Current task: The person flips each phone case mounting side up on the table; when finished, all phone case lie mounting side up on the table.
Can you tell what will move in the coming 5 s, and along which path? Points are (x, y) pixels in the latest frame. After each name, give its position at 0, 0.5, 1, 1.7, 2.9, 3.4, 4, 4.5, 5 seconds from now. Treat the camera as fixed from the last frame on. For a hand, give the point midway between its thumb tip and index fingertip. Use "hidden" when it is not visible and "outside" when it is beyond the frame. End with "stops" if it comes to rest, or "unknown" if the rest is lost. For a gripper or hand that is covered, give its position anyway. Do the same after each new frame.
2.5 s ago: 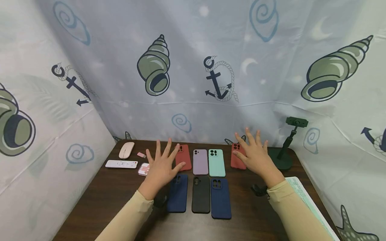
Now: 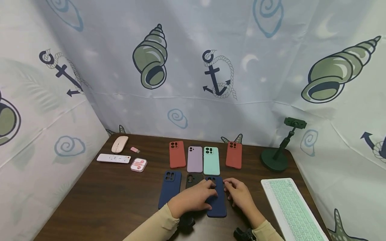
left hand: (210, 201) (210, 204) (214, 199) (219, 193) (207, 192) (209, 194) (190, 177) (188, 180) (190, 180)
right hand: (219, 182) (219, 181) (219, 179) (218, 177) (220, 182) (220, 181) (201, 180) (197, 184) (197, 182)

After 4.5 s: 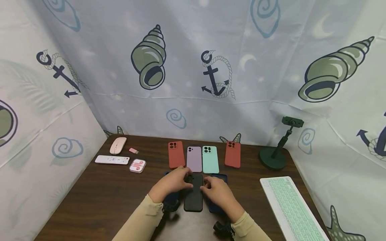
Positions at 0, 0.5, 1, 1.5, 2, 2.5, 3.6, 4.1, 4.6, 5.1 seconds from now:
left hand: (188, 180) (189, 180) (191, 178) (195, 175) (194, 175) (191, 176) (190, 182) (189, 186) (172, 169) (162, 174)
right hand: (197, 184) (196, 182) (197, 178) (194, 175) (193, 177) (190, 186) (197, 182) (197, 184) (181, 180) (176, 185)

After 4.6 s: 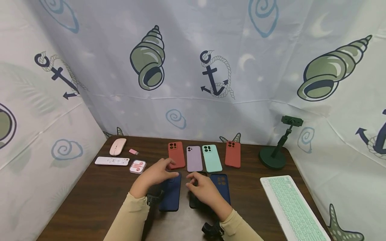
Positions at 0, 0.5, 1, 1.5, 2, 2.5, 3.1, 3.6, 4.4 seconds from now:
left hand: (172, 170) (162, 175) (166, 176) (169, 173) (172, 171) (173, 172) (170, 170) (166, 173) (165, 162)
right hand: (181, 180) (176, 186) (175, 189) (175, 184) (171, 182) (170, 183) (169, 195) (171, 195) (174, 186)

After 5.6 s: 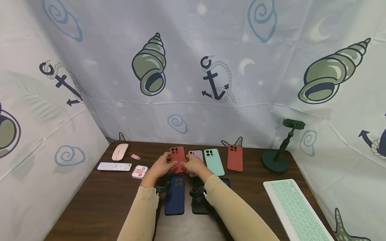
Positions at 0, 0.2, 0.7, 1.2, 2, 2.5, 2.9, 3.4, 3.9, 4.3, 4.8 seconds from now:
left hand: (169, 157) (169, 157) (170, 157) (170, 156) (164, 155) (161, 158) (162, 160) (178, 157) (187, 162) stops
right hand: (178, 160) (178, 160) (179, 157) (176, 156) (173, 166) (171, 167) (172, 166) (182, 161) (195, 164) stops

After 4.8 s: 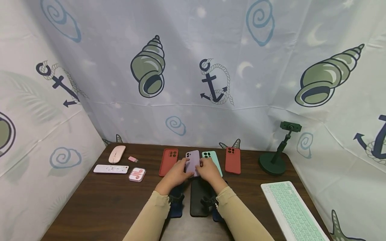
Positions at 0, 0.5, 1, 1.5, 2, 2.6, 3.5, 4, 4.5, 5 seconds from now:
left hand: (186, 165) (189, 162) (188, 161) (182, 160) (177, 165) (180, 166) (204, 163) (204, 165) (205, 165) (209, 163)
right hand: (192, 164) (192, 159) (190, 161) (187, 169) (187, 170) (188, 169) (215, 166) (212, 170) (213, 167) (213, 163)

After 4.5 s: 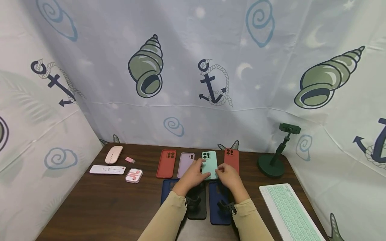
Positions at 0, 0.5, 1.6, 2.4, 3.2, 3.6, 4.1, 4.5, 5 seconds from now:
left hand: (203, 167) (207, 165) (203, 162) (196, 168) (210, 161) (218, 161) (223, 163) (224, 164) (226, 166)
right hand: (212, 169) (211, 164) (208, 170) (207, 171) (222, 163) (232, 163) (232, 167) (233, 167) (234, 163)

